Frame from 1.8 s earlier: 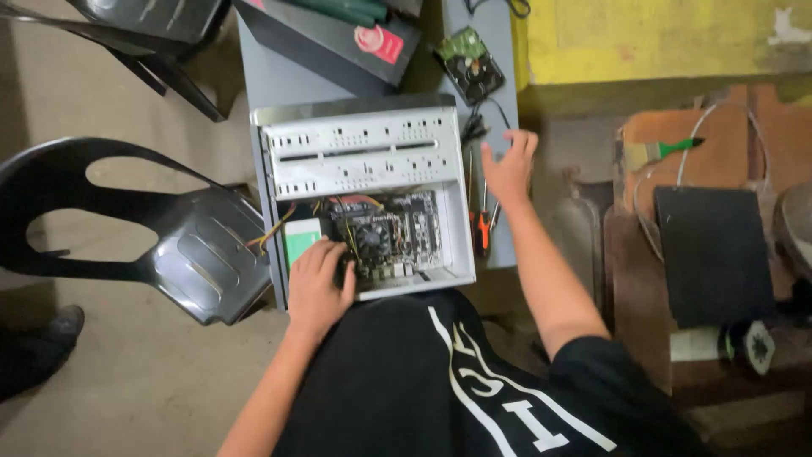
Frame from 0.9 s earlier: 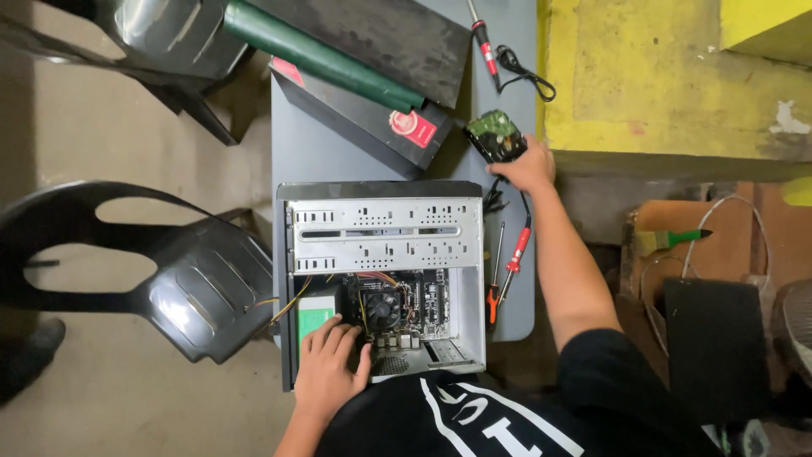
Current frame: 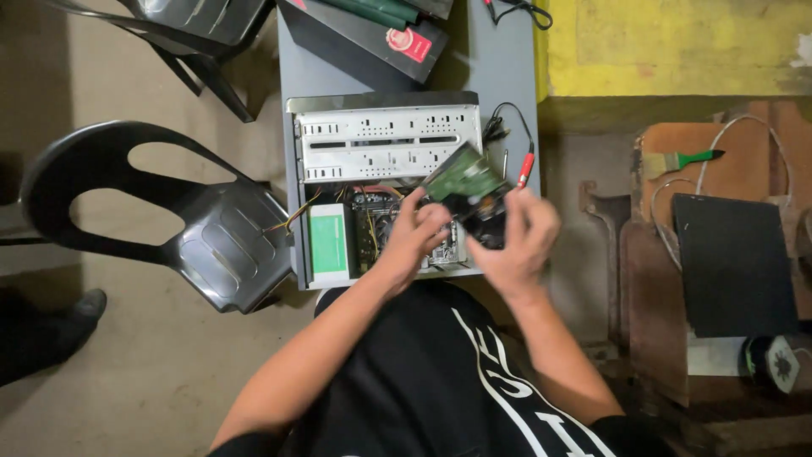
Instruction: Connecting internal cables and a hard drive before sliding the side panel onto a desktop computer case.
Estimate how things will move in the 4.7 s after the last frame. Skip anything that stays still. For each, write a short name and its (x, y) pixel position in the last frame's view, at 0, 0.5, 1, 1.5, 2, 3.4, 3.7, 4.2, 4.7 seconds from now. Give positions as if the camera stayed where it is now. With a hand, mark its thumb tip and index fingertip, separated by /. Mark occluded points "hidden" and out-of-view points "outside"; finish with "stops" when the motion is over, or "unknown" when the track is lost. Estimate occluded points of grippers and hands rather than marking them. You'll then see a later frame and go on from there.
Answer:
3.5-inch hard drive: (472, 194) (433, 236) (434, 238) (421, 216) (411, 210) (405, 202) stops
left hand: (445, 211)/(423, 193) (445, 196)/(437, 210) (459, 197)/(442, 211) (400, 218)/(406, 199) (383, 230)/(392, 219) (406, 220)/(393, 192) (404, 218)/(393, 190) (405, 209)/(395, 187) (412, 215)/(390, 198)
right hand: (464, 227)/(509, 194) (448, 259)/(466, 226) (422, 209)/(422, 223) (408, 214)/(428, 200) (394, 210)/(422, 193) (400, 183)/(423, 184) (400, 187)/(418, 185) (398, 186)/(428, 185) (395, 187)/(428, 185)

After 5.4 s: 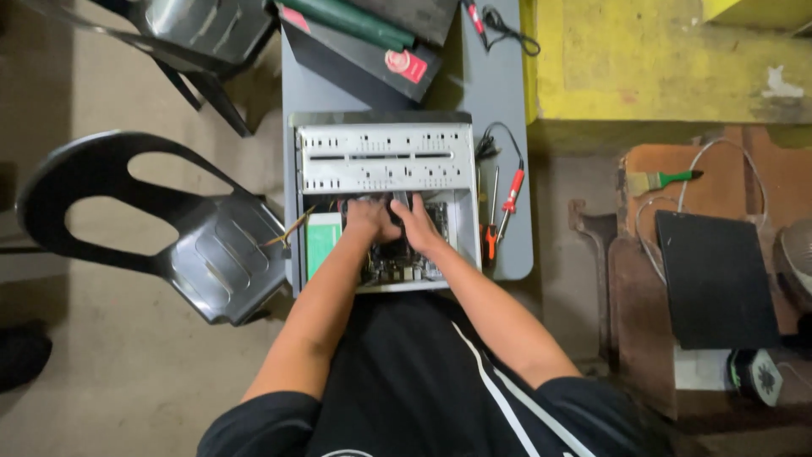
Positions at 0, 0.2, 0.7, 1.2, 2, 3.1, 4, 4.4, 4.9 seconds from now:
yellow and black power cable: (293, 227) (293, 227) (293, 227) (293, 227) (293, 227) (293, 227) (293, 227) (293, 227) (339, 223)
left hand: (400, 225)/(383, 204) (404, 226)/(385, 199) (394, 216)/(378, 217) (399, 211)/(381, 217) (396, 205)/(384, 219) (390, 199)/(385, 203) (184, 275)/(188, 271) (234, 227)/(236, 222) (342, 210)/(322, 236)
right hand: (383, 189)/(410, 186) (394, 193)/(418, 192) (392, 188)/(421, 190) (395, 194)/(415, 189) (395, 194)/(413, 192) (509, 228)/(506, 219) (412, 250)/(401, 248) (409, 252)/(401, 248) (410, 240)/(402, 233)

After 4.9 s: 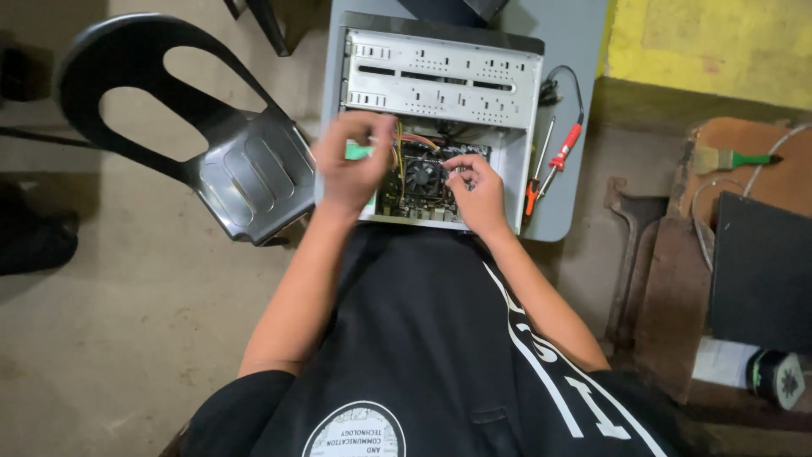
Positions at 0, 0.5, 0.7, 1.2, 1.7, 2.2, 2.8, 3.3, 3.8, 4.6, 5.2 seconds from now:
3.5-inch hard drive: (445, 128) (445, 128) (445, 128) (446, 130) (454, 131) (452, 136) (464, 150) (484, 165) (470, 212) (504, 162) (507, 153)
yellow and black power cable: (391, 133) (431, 160) (431, 158) (421, 159) (417, 158) (423, 157) (424, 161) (426, 155) (426, 176) stops
left hand: (397, 117)/(372, 144) (432, 161)/(430, 147) (430, 151)/(423, 136) (411, 151)/(409, 150) (411, 154)/(410, 149) (416, 154)/(412, 151) (415, 153)/(412, 145) (412, 151)/(414, 131) (419, 197)/(450, 153) (448, 151)/(477, 133) (460, 144)/(478, 128)
right hand: (455, 174)/(449, 164) (463, 167)/(463, 157) (458, 141)/(465, 128) (425, 128)/(459, 132) (451, 142)/(460, 156) (444, 149)/(459, 170) (480, 184)/(477, 172) (503, 197)/(498, 178) (484, 196)/(488, 191) (491, 209)/(509, 150) (508, 187)/(513, 166)

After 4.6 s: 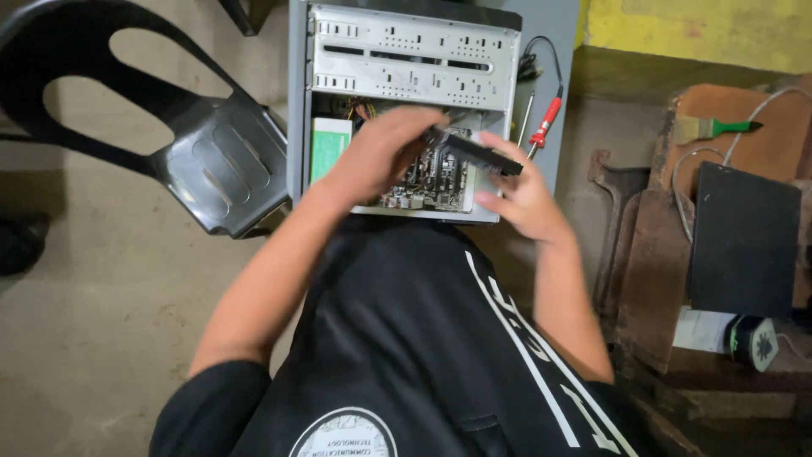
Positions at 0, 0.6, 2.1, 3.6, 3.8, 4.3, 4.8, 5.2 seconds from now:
3.5-inch hard drive: (477, 151) (481, 141) (420, 124) (420, 121) stops
yellow and black power cable: (395, 172) (395, 172) (395, 172) (395, 172) (395, 172) (395, 172) (391, 151) (409, 152)
left hand: (420, 141)/(448, 122) (434, 132)/(451, 115) (417, 147)/(406, 128) (419, 122)/(412, 124) (415, 120)/(411, 124) (413, 123)/(410, 119) (349, 125)/(363, 112) (395, 156)/(412, 137)
right hand: (468, 199)/(483, 137) (485, 175)/(490, 152) (421, 119)/(439, 113) (403, 119)/(414, 128) (410, 116)/(415, 125) (436, 139)/(436, 121) (387, 198)/(384, 188) (423, 160)/(414, 157)

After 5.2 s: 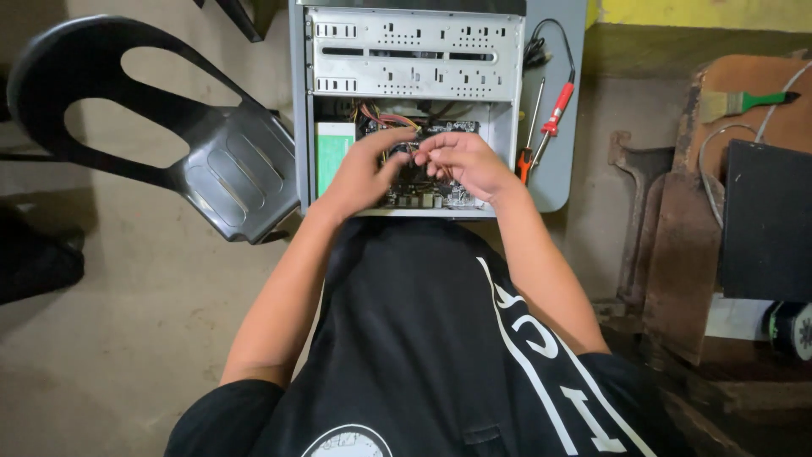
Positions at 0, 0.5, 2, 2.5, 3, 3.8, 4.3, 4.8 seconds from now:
yellow and black power cable: (414, 152) (420, 135) (421, 122) (417, 122) (415, 126) (408, 126) (412, 127) (422, 117)
left hand: (403, 154)/(419, 133) (389, 135)/(395, 131) (411, 116)/(420, 124) (417, 106)/(415, 131) (406, 131)/(423, 116) (402, 134)/(416, 109) (409, 133)/(421, 109) (415, 128)/(418, 111)
right hand: (431, 156)/(423, 153) (450, 172)/(436, 143) (427, 122)/(429, 117) (419, 121)/(420, 120) (416, 114)/(422, 111) (412, 107)/(420, 112) (417, 110)/(423, 111) (535, 128)/(524, 129)

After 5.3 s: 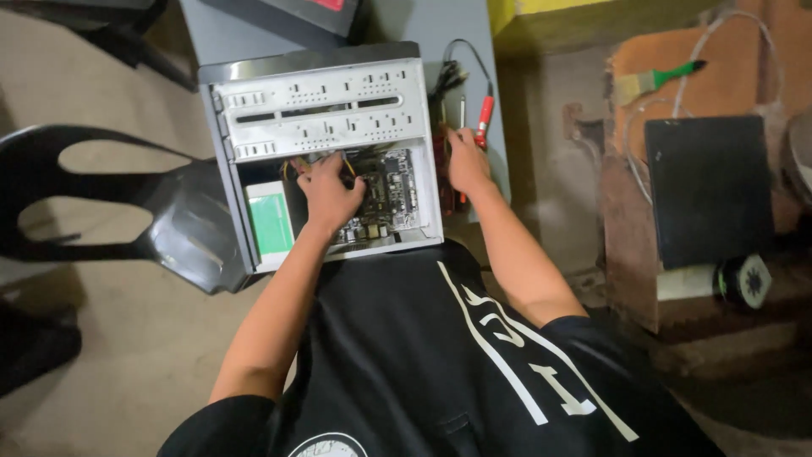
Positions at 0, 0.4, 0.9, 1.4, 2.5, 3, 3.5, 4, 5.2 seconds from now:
coiled red SATA cable: (444, 159) (452, 162) (447, 183) (371, 208) (366, 208) (373, 199) (363, 205) (371, 200) (369, 190)
left hand: (359, 179)/(347, 178) (351, 184)/(342, 161) (348, 180)/(348, 157) (355, 178)/(352, 159) (358, 166)/(366, 159) (351, 160)/(364, 144) (343, 159)/(362, 149) (357, 158)/(373, 145) (365, 150)/(372, 142)
right hand: (455, 158)/(446, 134) (453, 151)/(454, 145) (459, 157)/(456, 128) (363, 168)/(367, 164) (364, 172)/(361, 168) (369, 160)/(373, 168) (359, 163)/(366, 172) (366, 160)/(374, 166) (355, 156)/(363, 155)

